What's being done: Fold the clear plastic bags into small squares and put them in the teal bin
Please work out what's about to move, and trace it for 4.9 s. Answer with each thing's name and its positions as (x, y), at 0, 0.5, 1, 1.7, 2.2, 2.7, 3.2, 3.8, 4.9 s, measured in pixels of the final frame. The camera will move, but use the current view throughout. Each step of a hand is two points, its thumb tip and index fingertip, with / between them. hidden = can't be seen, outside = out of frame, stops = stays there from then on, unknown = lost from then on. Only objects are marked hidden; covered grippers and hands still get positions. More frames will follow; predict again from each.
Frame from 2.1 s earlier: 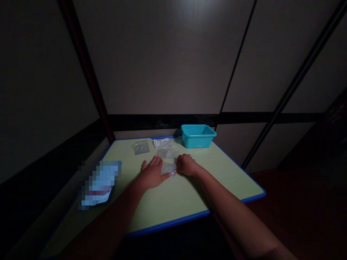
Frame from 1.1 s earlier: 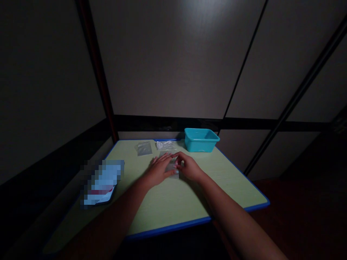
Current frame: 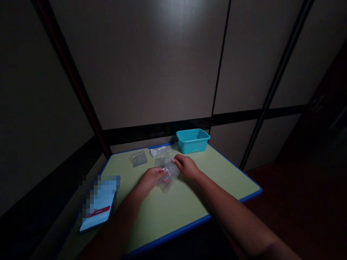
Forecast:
folded clear plastic bag: (169, 176) (182, 161) (206, 164) (230, 153) (218, 150) (204, 149) (204, 154) (203, 158) (201, 171)
teal plastic bin: (193, 141) (193, 141) (193, 140) (199, 153) (207, 166) stops
left hand: (169, 171)/(169, 173) (168, 158)/(167, 159) (181, 134)/(180, 140) (189, 153)/(187, 152) (188, 161)/(181, 159) (211, 146)/(210, 142) (208, 150)/(204, 155) (210, 150)/(207, 152) (197, 165)/(197, 164)
right hand: (173, 161)/(174, 164) (188, 147)/(187, 150) (215, 151)/(214, 156) (243, 141)/(239, 145) (226, 134)/(225, 138) (209, 136)/(208, 140) (212, 142)/(212, 142) (212, 145)/(214, 145) (212, 162)/(212, 165)

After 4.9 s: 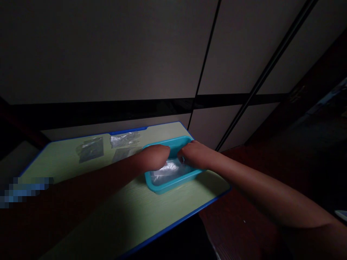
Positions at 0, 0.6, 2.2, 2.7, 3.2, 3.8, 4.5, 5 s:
folded clear plastic bag: (169, 170) (168, 171) (166, 169) (167, 176) (176, 173) stops
right hand: (184, 159)/(183, 163) (184, 166)/(178, 169) (183, 167)/(177, 166) (180, 170)/(177, 168) (182, 164)/(176, 168) (185, 161)/(180, 162) (183, 169)/(175, 166) (183, 171)/(174, 168)

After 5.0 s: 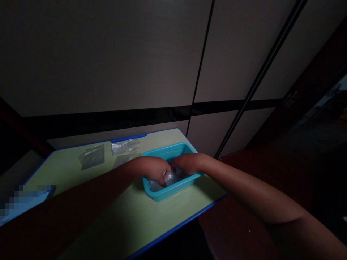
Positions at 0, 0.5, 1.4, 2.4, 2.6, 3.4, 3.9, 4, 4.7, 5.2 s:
folded clear plastic bag: (170, 178) (170, 177) (121, 155) (121, 155) (121, 155) hidden hidden hidden hidden hidden
teal plastic bin: (171, 173) (171, 173) (171, 173) (180, 149) (176, 140) (166, 139) stops
large clear plastic bag: (124, 161) (124, 161) (124, 161) (124, 161) (124, 161) (106, 180) (118, 188) (120, 185) (123, 184) (123, 181)
shiny crinkled clear plastic bag: (125, 147) (125, 147) (125, 147) (125, 147) (125, 147) (120, 149) (115, 170) (115, 169) (111, 170) (111, 170)
left hand: (165, 186)/(168, 182) (164, 175)/(167, 177) (158, 153)/(158, 154) (128, 177)/(126, 165) (128, 180)/(127, 167) (130, 189)/(129, 186) (127, 197)/(122, 176) (126, 197)/(124, 178) (121, 189)/(114, 191) (118, 177)/(112, 181)
right hand: (181, 176)/(173, 173) (181, 168)/(175, 169) (185, 148)/(185, 146) (196, 141)/(196, 141) (189, 133)/(191, 134) (115, 156)/(118, 147) (120, 179)/(122, 167) (125, 175)/(125, 163) (127, 164)/(135, 169) (127, 169)/(133, 160)

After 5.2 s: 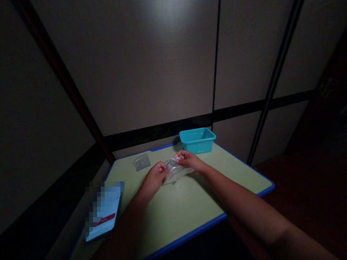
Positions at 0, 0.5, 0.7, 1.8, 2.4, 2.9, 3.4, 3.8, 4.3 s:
large clear plastic bag: (176, 170) (176, 173) (178, 173) (189, 187) (186, 190) (185, 185) (175, 181) (171, 180) (168, 183)
left hand: (171, 168)/(166, 172) (167, 164)/(164, 170) (166, 162)/(165, 169) (169, 165)/(170, 173) (176, 168)/(174, 173) (175, 170)/(174, 175) (165, 167)/(164, 171) (161, 165)/(161, 168) (158, 165)/(156, 167)
right hand: (176, 162)/(177, 158) (177, 157)/(180, 159) (178, 154)/(181, 158) (175, 163)/(176, 163) (174, 163)/(176, 166) (176, 159)/(178, 164) (176, 158)/(176, 163) (176, 158)/(175, 164) (176, 157)/(180, 167)

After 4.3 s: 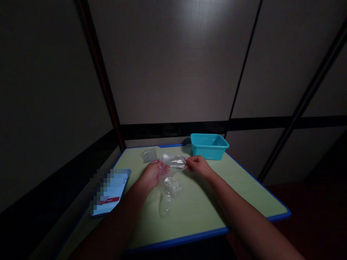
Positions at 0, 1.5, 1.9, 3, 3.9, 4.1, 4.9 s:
large clear plastic bag: (171, 181) (171, 204) (170, 204) (173, 184) (169, 188) (168, 189) (172, 188)
left hand: (165, 161)/(163, 162) (178, 173)/(178, 177) (181, 175)/(180, 177) (203, 207)/(203, 184) (203, 216)/(200, 189) unknown
right hand: (184, 158)/(186, 168) (190, 153)/(182, 160) unknown

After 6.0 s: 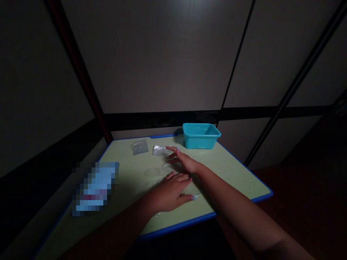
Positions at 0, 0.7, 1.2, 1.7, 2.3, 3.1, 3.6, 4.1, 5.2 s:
large clear plastic bag: (165, 178) (173, 184) (174, 188) (174, 187) (173, 185) (169, 188) (168, 186) (174, 183) (172, 181)
left hand: (194, 199)/(195, 181) (191, 194)/(189, 174) (183, 183)/(179, 167) (179, 179)/(174, 164) (173, 171)/(165, 158) (183, 177)/(176, 163) (180, 179)/(175, 164) (175, 172)/(169, 160) (190, 185)/(185, 163)
right hand: (178, 149)/(167, 148) (184, 141)/(174, 149) (178, 150)/(181, 158) (182, 146)/(183, 153) (179, 160)/(179, 150) (175, 162)/(176, 151) (178, 161)/(179, 151) (187, 156)/(186, 146) (180, 175)/(178, 154)

